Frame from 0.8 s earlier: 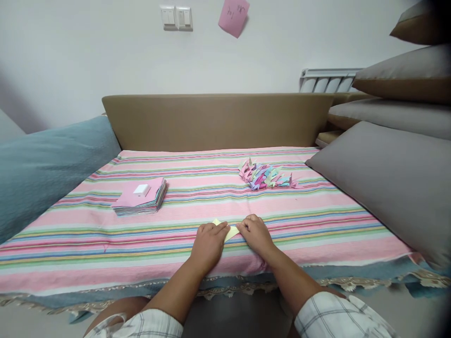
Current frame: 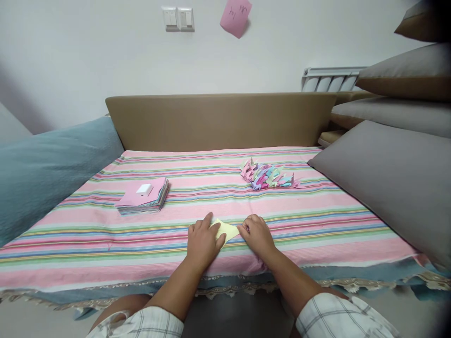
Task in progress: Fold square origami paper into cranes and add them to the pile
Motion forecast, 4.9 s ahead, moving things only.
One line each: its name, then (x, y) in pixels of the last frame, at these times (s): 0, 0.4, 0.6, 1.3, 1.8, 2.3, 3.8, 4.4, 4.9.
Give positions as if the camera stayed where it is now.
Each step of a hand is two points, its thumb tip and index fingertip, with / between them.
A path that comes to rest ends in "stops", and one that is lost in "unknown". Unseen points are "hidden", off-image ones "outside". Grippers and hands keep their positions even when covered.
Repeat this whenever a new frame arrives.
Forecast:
pale yellow origami paper: (226, 230) (227, 230) (223, 230) (217, 234) stops
left hand: (223, 235)/(220, 226) (222, 234)/(221, 225) (222, 235)/(222, 226) (208, 233)/(212, 231) (207, 233)/(211, 233) (204, 233)/(208, 235) (211, 245)/(216, 232) (221, 253)/(227, 233) (219, 253)/(218, 231)
right hand: (240, 226)/(244, 232) (248, 221)/(243, 220) (236, 235)/(225, 229) (225, 244)/(219, 230) (224, 245)/(219, 231) stops

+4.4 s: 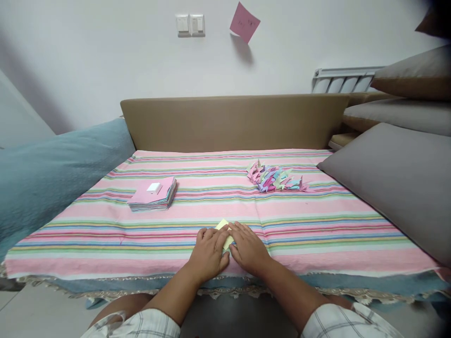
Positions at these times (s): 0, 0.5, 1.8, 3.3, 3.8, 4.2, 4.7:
left hand: (227, 253)/(233, 233) (225, 253)/(224, 230) (225, 256)/(230, 244) (225, 258)/(235, 237) (224, 256)/(235, 239) (224, 254)/(236, 240) (221, 257)/(229, 241)
right hand: (233, 246)/(227, 231) (232, 246)/(227, 233) (235, 236)/(231, 226) (221, 258)/(221, 229) (228, 255)/(229, 230) (236, 257)/(236, 231) (242, 254)/(244, 230)

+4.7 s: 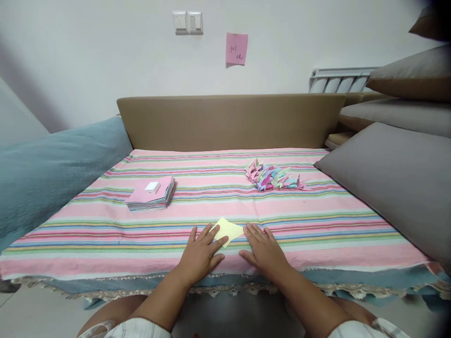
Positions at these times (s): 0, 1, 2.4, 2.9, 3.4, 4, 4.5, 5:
left hand: (220, 255)/(228, 239) (231, 251)/(234, 238) (230, 232)/(224, 222) (222, 230)/(222, 228) (225, 230)/(230, 227) (225, 234)/(229, 223) stops
right hand: (240, 252)/(242, 229) (244, 239)/(241, 232) (236, 229)/(236, 224) (242, 225)/(241, 224) (234, 233)/(228, 227) (239, 241)/(229, 236) (254, 229)/(252, 230) (236, 237)/(230, 224)

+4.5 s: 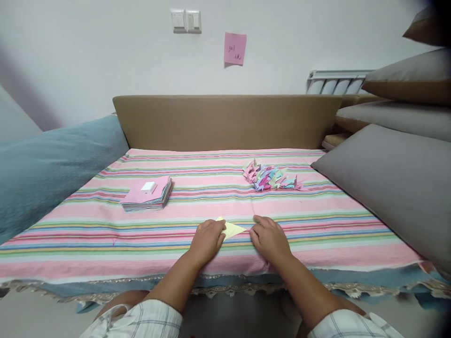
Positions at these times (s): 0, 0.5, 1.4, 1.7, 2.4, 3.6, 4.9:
pale yellow origami paper: (230, 229) (227, 229) (217, 230) (218, 229) (220, 229) stops
left hand: (223, 235)/(227, 229) (223, 235)/(227, 225) (199, 226)/(206, 226) (205, 228)/(207, 227) (212, 232)/(218, 225) (222, 228)/(224, 225) (224, 244)/(223, 231)
right hand: (252, 230)/(249, 230) (234, 238)/(227, 225) (235, 238)/(226, 234) (232, 235)/(227, 234) (228, 234)/(224, 225) (228, 234)/(225, 226) (228, 234)/(225, 233)

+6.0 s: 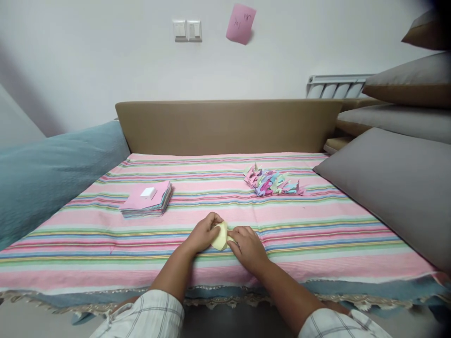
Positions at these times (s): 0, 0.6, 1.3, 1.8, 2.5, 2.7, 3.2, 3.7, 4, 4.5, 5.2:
pale yellow origami paper: (221, 236) (222, 238) (223, 238) (223, 236) (224, 235) (226, 235) (227, 234) (235, 233) (235, 234) (234, 235) (228, 235)
left hand: (220, 228)/(223, 223) (222, 228)/(229, 215) (221, 228)/(228, 214) (228, 242)/(226, 217) (227, 249)/(229, 223) (228, 248)/(228, 223) (231, 249)/(231, 237) (236, 248)/(236, 242) (236, 247)/(235, 241) (232, 244)/(227, 242) (225, 239)/(221, 240)
right hand: (230, 242)/(226, 233) (230, 242)/(225, 232) (230, 243)/(225, 231) (230, 242)/(226, 231) (233, 242)/(231, 243) (240, 239)/(235, 232) (241, 239)/(235, 228) (247, 245)/(237, 221) (244, 245)/(238, 237) (241, 241)/(239, 243) (234, 239)/(235, 241)

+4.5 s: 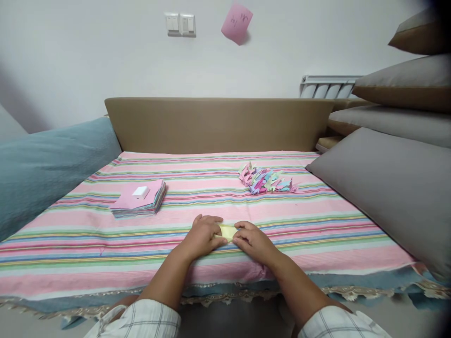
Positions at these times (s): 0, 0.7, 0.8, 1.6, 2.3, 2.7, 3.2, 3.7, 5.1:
pale yellow origami paper: (228, 233) (222, 233) stops
left hand: (226, 242)/(221, 240) (219, 238)/(215, 239) (217, 237)/(215, 239) (212, 230)/(210, 222) (210, 231)/(212, 230) (210, 236)/(209, 239) (208, 238)/(207, 240) (209, 237)/(206, 240) (213, 259)/(225, 245)
right hand: (235, 239)/(233, 241) (228, 237)/(229, 239) (227, 236)/(229, 239) (224, 235)/(226, 238) (226, 236)/(227, 240) (223, 237)/(227, 239) (223, 240)/(226, 243) (224, 238)/(226, 243) (229, 238)/(227, 237)

